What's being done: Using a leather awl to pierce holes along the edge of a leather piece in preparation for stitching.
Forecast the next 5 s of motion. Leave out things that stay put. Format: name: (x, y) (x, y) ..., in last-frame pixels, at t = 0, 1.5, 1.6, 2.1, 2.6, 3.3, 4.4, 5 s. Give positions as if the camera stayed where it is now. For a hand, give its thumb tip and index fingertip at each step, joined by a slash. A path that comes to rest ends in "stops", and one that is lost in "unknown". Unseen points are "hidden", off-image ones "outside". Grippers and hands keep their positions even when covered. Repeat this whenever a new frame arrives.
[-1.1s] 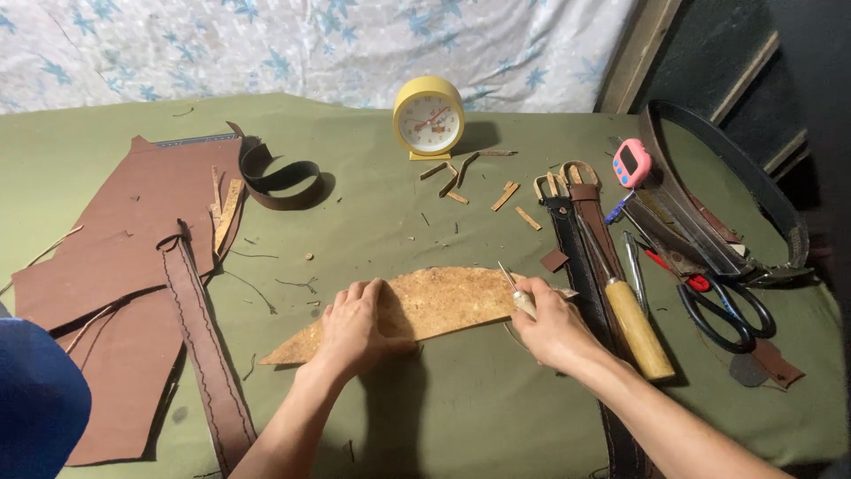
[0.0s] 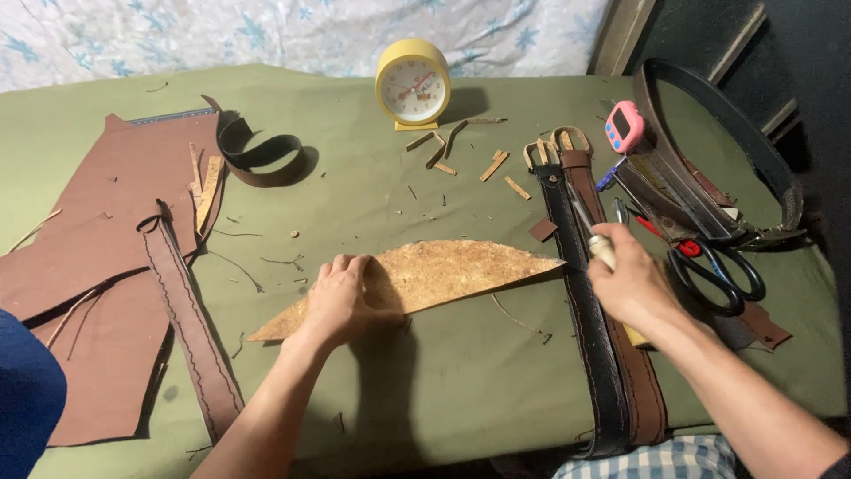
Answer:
small awl with pale wooden handle: (598, 243) (490, 257) (488, 255) (485, 256) (487, 265) (655, 240) (656, 279) (656, 279)
left hand: (404, 321)/(366, 260) (297, 243)/(286, 227) (289, 241)/(283, 228) (287, 238)/(289, 233) (274, 252)/(272, 237) (429, 339)/(420, 296) stops
right hand: (599, 266)/(596, 237) (497, 296)/(495, 262) (497, 298)/(495, 262) (494, 302)/(492, 264) (496, 299)/(493, 263) (639, 256)/(631, 218) (661, 228)/(652, 229) (658, 264)/(677, 258)

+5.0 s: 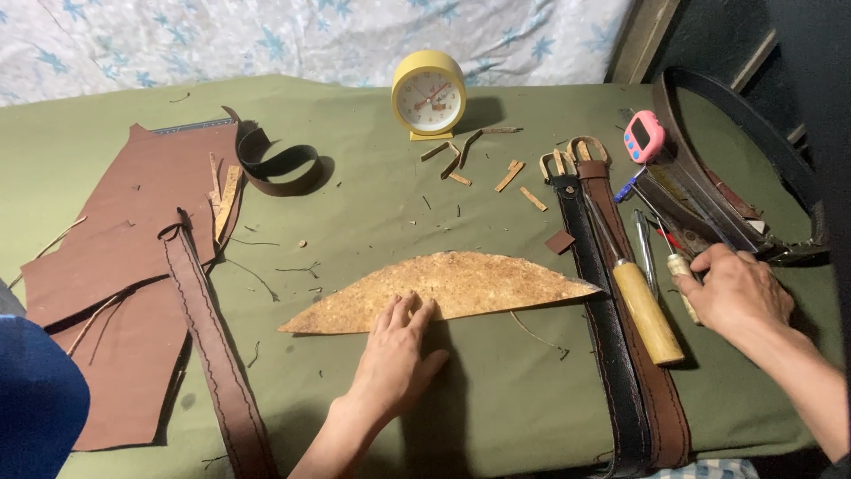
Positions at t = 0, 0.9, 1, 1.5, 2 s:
silver pen: (646, 253) (640, 244) (650, 240) (613, 281) (520, 325)
left hand: (441, 355)/(430, 303) (441, 352)/(432, 306) (439, 350)/(431, 307) (440, 351)/(432, 304) (239, 339)/(185, 328)
right hand: (678, 277)/(699, 272) (649, 272)/(653, 272) (652, 264)/(665, 267) (581, 272)/(579, 254) (512, 311)/(512, 293)

